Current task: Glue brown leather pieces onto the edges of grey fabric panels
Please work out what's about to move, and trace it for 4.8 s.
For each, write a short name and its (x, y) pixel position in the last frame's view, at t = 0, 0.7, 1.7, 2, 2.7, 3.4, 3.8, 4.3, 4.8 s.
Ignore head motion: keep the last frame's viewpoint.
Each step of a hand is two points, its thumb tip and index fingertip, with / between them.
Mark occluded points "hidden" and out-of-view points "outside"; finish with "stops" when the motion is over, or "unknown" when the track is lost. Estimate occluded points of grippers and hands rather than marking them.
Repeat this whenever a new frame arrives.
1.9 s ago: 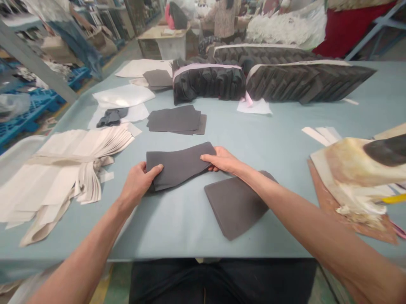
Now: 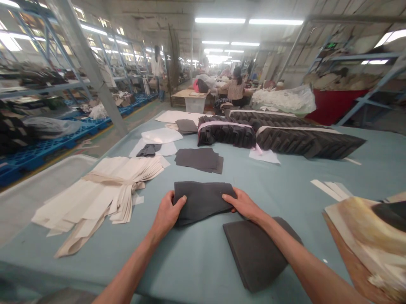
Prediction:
thick stack of grey-backed brown leather pieces: (203, 201) (207, 213) (209, 220) (209, 220) (207, 220) (203, 215) (202, 208) (226, 190) (237, 191)
left hand: (186, 196)/(183, 198) (191, 229)/(188, 219) (192, 228)/(186, 226) (191, 229)/(186, 225) (191, 227)/(185, 221) (189, 218)/(181, 217) (186, 211)/(180, 211) (211, 181)/(205, 184) (222, 183)/(215, 187)
right hand: (222, 196)/(222, 195) (233, 207)/(232, 201) (225, 205)/(233, 200) (224, 206)/(233, 201) (225, 205)/(233, 200) (225, 203)/(232, 200) (225, 203)/(231, 199) (247, 190)/(246, 186) (256, 192)/(255, 191)

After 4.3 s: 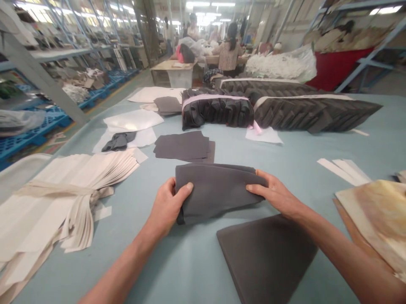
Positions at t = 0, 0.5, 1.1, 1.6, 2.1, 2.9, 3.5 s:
thick stack of grey-backed brown leather pieces: (218, 191) (232, 188) (227, 183) stops
left hand: (195, 183)/(190, 183) (212, 180)/(204, 184) (206, 175)/(199, 181) (207, 174)/(198, 181) (208, 174)/(197, 173) (222, 222)/(212, 213) (223, 245)/(222, 241)
right hand: (245, 188)/(243, 180) (255, 187)/(253, 184) (250, 181)/(249, 179) (252, 178)/(260, 182) (254, 178)/(256, 176) (263, 237)/(261, 219) (264, 239)/(264, 221)

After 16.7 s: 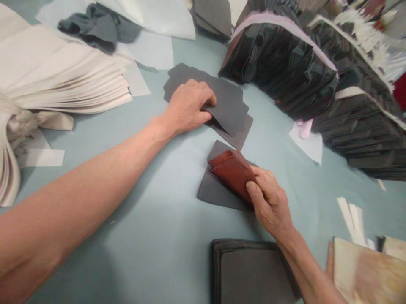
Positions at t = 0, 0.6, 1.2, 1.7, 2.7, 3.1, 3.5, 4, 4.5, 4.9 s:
thick stack of grey-backed brown leather pieces: (230, 177) (231, 178) (239, 184) stops
loose stack of grey-backed brown leather pieces: hidden (213, 101) (211, 104) (210, 102) (210, 102) (210, 96) (210, 91) (213, 88) outside (326, 152)
right hand: (249, 182)/(238, 181) (253, 186)/(237, 185) (242, 182)/(240, 184) (256, 140)/(249, 146) (235, 101)/(230, 109) (235, 87)/(229, 94) (244, 100)/(235, 106) (298, 180)/(287, 183) unknown

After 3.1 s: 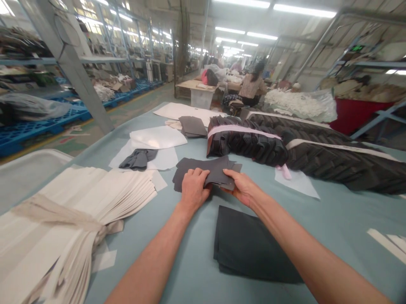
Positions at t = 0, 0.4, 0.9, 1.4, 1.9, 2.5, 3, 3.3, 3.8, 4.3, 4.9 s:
loose stack of grey-backed brown leather pieces: (208, 175) (207, 173) (209, 172) (227, 159) (262, 221) outside hidden hidden outside outside outside
left hand: (207, 184)/(210, 174) (200, 186)/(210, 170) (209, 173)/(208, 169) (227, 157)/(219, 146) (232, 176)/(243, 175) outside/(272, 289) outside outside outside outside outside
right hand: (221, 167)/(220, 171) (230, 174)/(226, 179) (306, 225)/(303, 230) unknown

